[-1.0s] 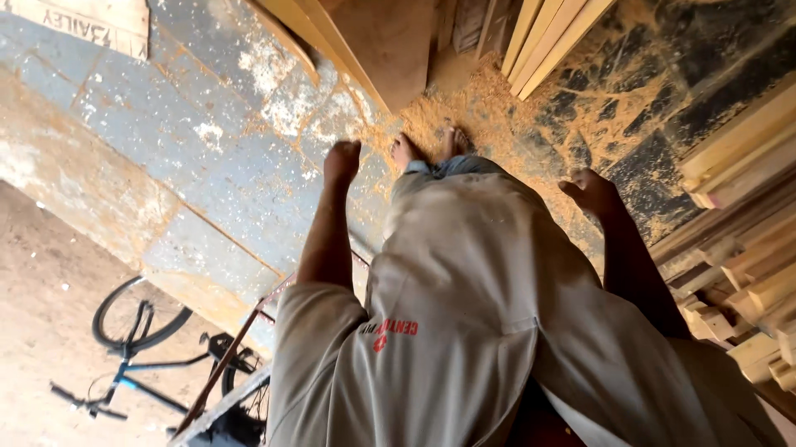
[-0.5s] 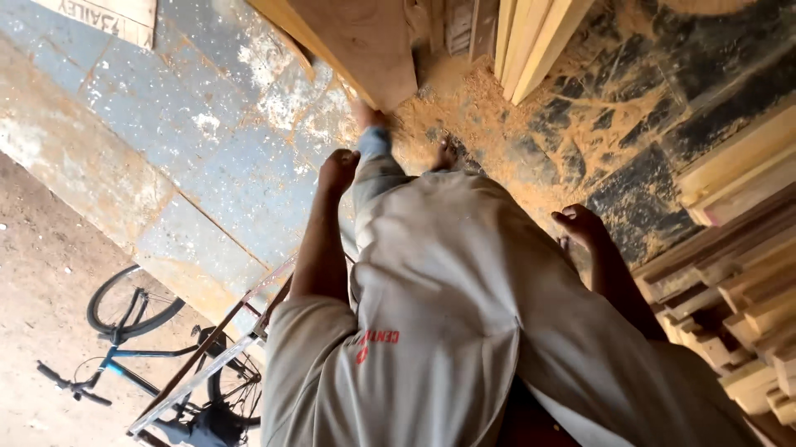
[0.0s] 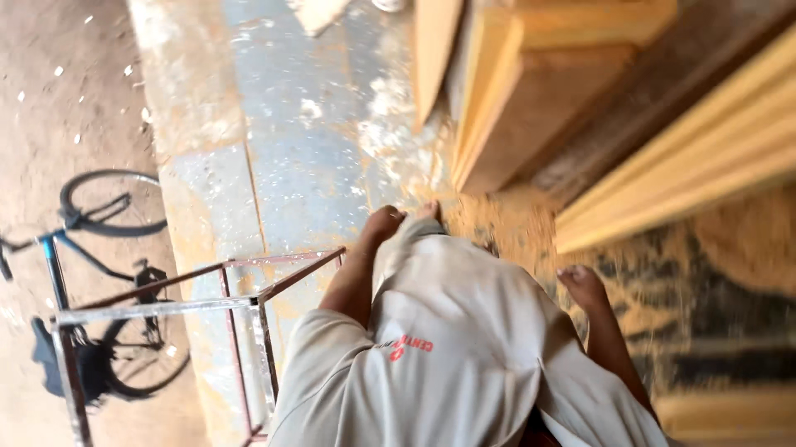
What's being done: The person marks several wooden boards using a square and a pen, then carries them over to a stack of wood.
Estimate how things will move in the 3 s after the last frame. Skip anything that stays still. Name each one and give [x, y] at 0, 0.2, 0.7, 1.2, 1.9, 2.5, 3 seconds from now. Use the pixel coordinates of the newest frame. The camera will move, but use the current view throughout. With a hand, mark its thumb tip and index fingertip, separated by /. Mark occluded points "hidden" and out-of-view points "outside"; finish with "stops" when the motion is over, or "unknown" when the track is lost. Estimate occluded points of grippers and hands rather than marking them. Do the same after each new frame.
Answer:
left hand: [406, 211]/[397, 211] [396, 201]/[388, 201] [397, 189]/[388, 196] [422, 206]/[410, 198] [565, 274]/[558, 261] [640, 270]/[631, 255] [634, 298]/[631, 282]
right hand: [558, 268]/[570, 268] [543, 253]/[555, 254] [538, 280]/[546, 283] [549, 322]/[559, 322] [509, 431]/[500, 435] [520, 407]/[504, 407] [464, 357]/[446, 356]

